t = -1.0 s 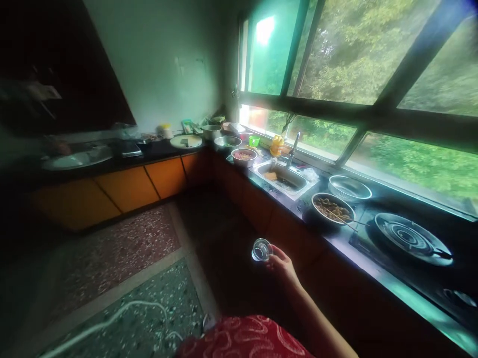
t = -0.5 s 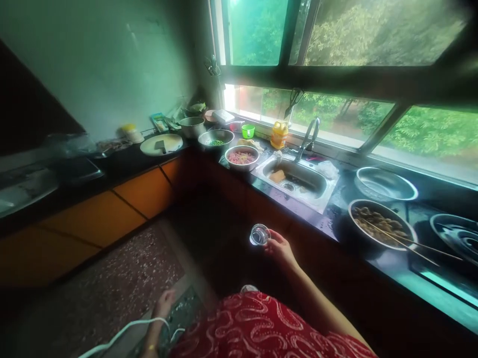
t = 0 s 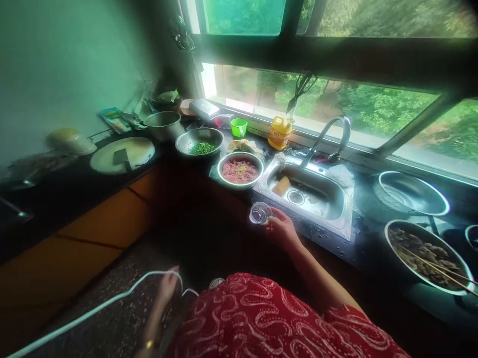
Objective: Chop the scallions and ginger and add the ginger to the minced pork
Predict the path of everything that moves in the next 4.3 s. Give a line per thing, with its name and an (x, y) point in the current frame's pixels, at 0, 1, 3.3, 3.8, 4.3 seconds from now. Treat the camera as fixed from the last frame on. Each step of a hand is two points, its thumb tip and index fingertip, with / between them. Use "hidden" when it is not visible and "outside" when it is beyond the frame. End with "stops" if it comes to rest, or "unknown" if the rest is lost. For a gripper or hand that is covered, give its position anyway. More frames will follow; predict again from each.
small clear plastic cup: (260, 214) (240, 171) hidden (252, 164) (254, 158)
right hand: (267, 217)/(265, 208) (231, 174)/(244, 167) unknown

